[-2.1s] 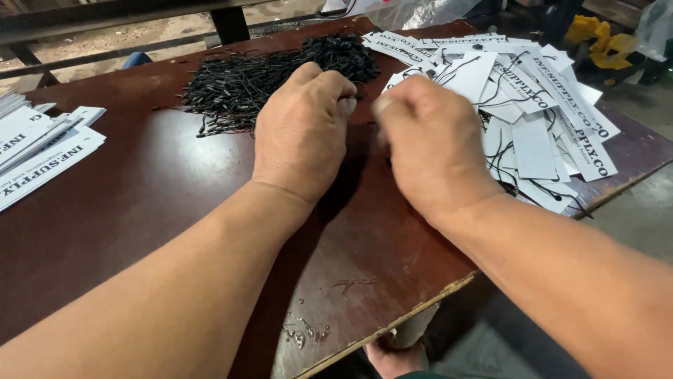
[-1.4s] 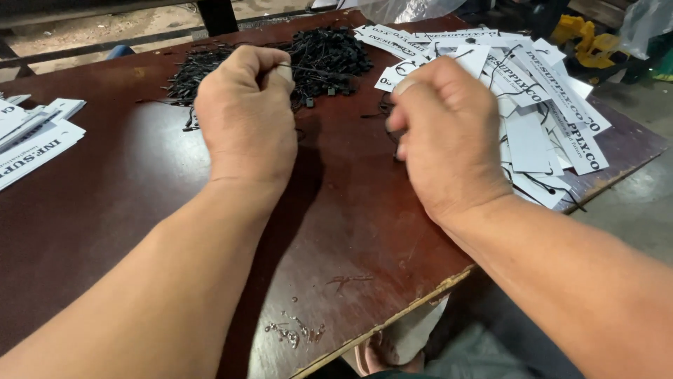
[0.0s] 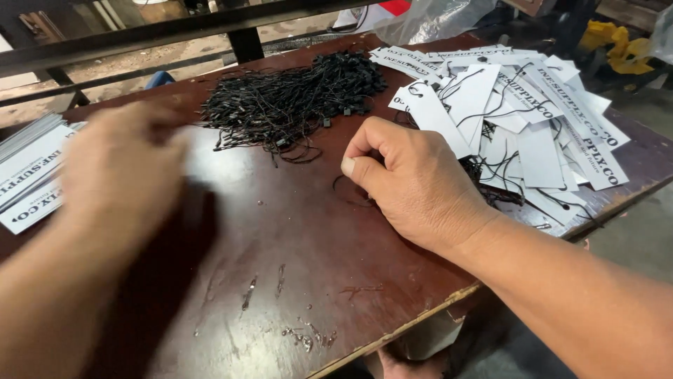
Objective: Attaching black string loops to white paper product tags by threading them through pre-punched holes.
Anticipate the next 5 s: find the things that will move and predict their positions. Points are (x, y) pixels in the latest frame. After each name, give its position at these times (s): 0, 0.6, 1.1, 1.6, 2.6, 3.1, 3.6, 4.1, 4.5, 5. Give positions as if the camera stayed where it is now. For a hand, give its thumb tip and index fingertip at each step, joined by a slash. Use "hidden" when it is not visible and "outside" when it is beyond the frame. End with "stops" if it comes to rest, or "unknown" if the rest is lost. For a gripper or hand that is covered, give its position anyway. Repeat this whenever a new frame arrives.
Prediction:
white paper tag: hidden hidden hidden hidden hidden hidden (42, 124) (28, 155) (45, 172) (56, 156)
black string loop: (342, 187) (342, 190) (342, 190) (342, 191) (341, 191) (342, 191) (350, 195) (353, 196) (349, 195) (347, 195)
left hand: (181, 137)/(181, 118) (78, 162)/(65, 175) (39, 158)/(26, 176) (51, 170)/(24, 172) (65, 173)/(68, 185) (67, 177)/(61, 187) outside/(35, 145) (15, 186)/(17, 152) (22, 180)/(15, 183) (30, 161)/(31, 177)
right hand: (351, 163)/(355, 177) (351, 162)/(355, 178) (352, 160)/(356, 175) (352, 161)/(356, 176) (355, 163)/(358, 178) (360, 168)/(362, 184) (367, 168)/(366, 178) stops

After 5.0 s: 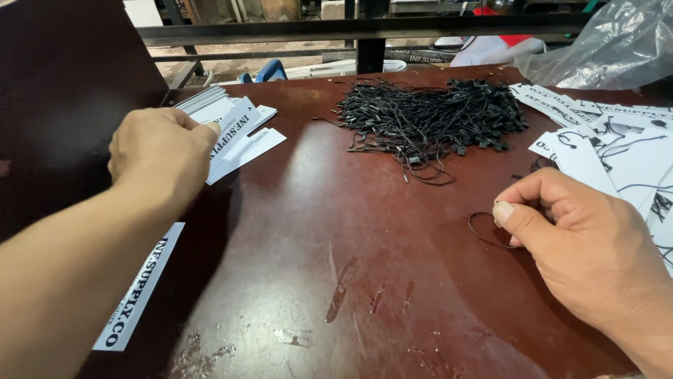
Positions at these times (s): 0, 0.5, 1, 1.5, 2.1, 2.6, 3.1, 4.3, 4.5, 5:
white paper tag: (229, 128) (383, 192) (467, 228) (472, 240) (476, 242) (476, 246) (478, 241) (538, 262) (531, 260) (534, 270)
black string loop: (476, 230) (476, 228) (495, 233) hidden hidden hidden hidden hidden hidden hidden
left hand: (213, 129)/(208, 141) (359, 193)/(378, 166) (459, 233)/(471, 224) (474, 216)/(492, 203) (490, 225)/(501, 204) (474, 229)/(506, 204) (493, 196)/(510, 208) (495, 194)/(485, 204) (490, 195)/(485, 202) (488, 205)/(484, 208)
right hand: (508, 206)/(500, 222) (506, 207)/(500, 220) (498, 207)/(496, 216) (500, 209)/(493, 209) (514, 198)/(511, 210) (502, 203)/(502, 216) (498, 196)/(502, 208) (513, 203)/(501, 216) (507, 206)/(495, 217) (509, 219)/(497, 217)

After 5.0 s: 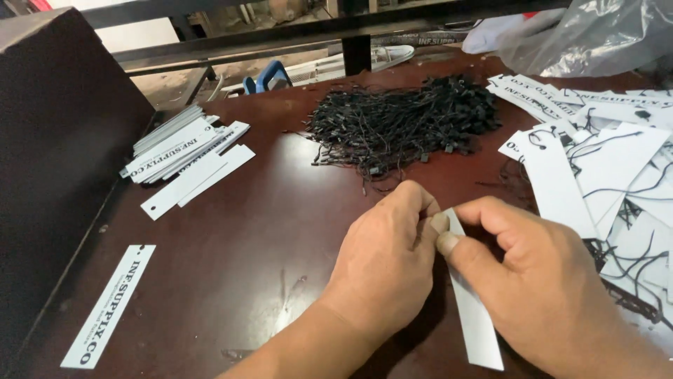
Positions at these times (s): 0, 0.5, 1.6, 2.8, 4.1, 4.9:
white paper tag: (472, 293) (469, 294) (467, 256) (478, 250) (533, 232) (668, 210)
black string loop: hidden hidden (421, 195) (390, 184) (537, 172) (584, 182)
left hand: (428, 226)/(425, 228) (429, 226)/(425, 233) (390, 194)/(393, 211) (289, 156)/(275, 167) (331, 199)/(352, 201) (343, 202)/(356, 205)
right hand: (451, 240)/(444, 236) (450, 239)/(441, 244) (468, 213)/(462, 219) (485, 207)/(489, 212) (547, 186)/(554, 188) outside

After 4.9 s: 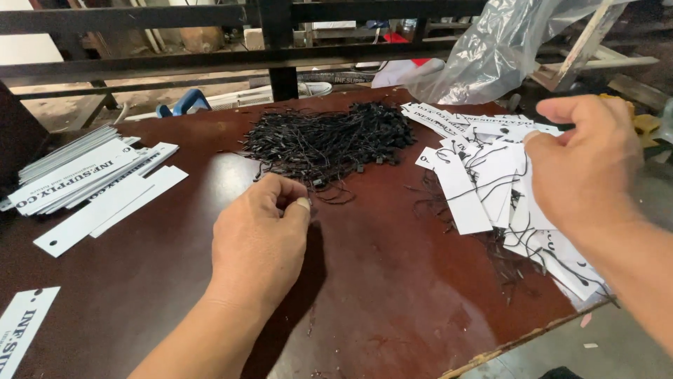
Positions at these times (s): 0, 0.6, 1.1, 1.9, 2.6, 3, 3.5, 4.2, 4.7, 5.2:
black string loop: (486, 173) (511, 176) stops
black string loop: hidden (304, 187) (331, 179) (387, 210) (383, 210) (350, 159) (327, 179) (368, 202) (379, 187) (367, 187)
left hand: (295, 205)/(307, 209) (287, 202)/(299, 201) (292, 202)/(302, 202) (371, 216)/(374, 212) (368, 186)/(369, 199) (317, 128)/(317, 130) (304, 149)/(312, 149) (354, 198)/(352, 206) (339, 195)/(334, 196) (321, 192)/(321, 198)
right hand: (544, 136)/(543, 113) (317, 183)/(306, 181) (353, 151)/(351, 162) (394, 210)/(389, 197) (400, 218)/(389, 210) (415, 215)/(402, 209) (422, 202)/(405, 191) (379, 214)/(366, 209) (408, 191)/(403, 205) (400, 198)/(403, 211)

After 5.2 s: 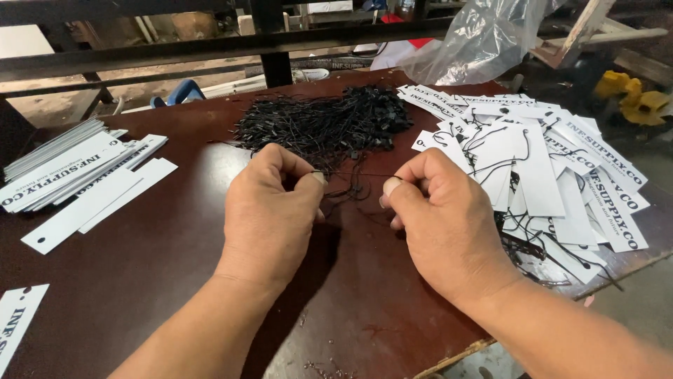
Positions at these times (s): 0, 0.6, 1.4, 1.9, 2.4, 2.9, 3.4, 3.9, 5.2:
white paper tag: (78, 213) (78, 213) (78, 213) (92, 197) (92, 187) (70, 173) (161, 163) (321, 222) (367, 248)
black string loop: (360, 175) (360, 193) (355, 201) (364, 205) (363, 214) (366, 209) (373, 209) (388, 179) hidden
left hand: (313, 182)/(312, 188) (351, 202)/(365, 188) (345, 204)/(358, 172) (88, 210)/(37, 235) (82, 205)/(39, 203) (73, 201)/(76, 204) (162, 182)/(146, 189) (308, 197)/(294, 203) (378, 191)/(392, 198)
right hand: (395, 186)/(398, 199) (380, 201)/(373, 186) (358, 216)/(368, 225) (371, 202)/(375, 221) (369, 209)/(373, 226) (375, 210)/(378, 227) (381, 206)/(381, 222) (393, 178)/(378, 198) (385, 196)/(386, 214)

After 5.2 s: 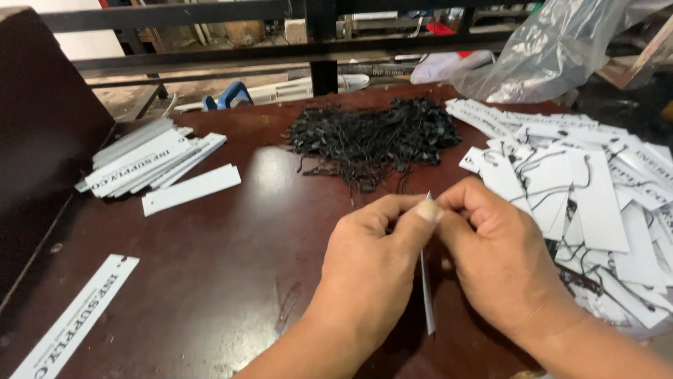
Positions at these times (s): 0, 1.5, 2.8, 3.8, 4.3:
white paper tag: (426, 265) (447, 273) (480, 239) (595, 199) (596, 207)
black string loop: hidden (416, 213) (396, 200) (562, 197) (560, 189)
left hand: (432, 208)/(444, 216) (390, 206)/(394, 227) (321, 215)/(318, 239) (337, 228)/(349, 235) (362, 243)/(370, 242)
right hand: (434, 212)/(433, 230) (431, 219)/(446, 243) (478, 189)/(468, 196) (634, 142)/(623, 111) (404, 178)/(390, 177)

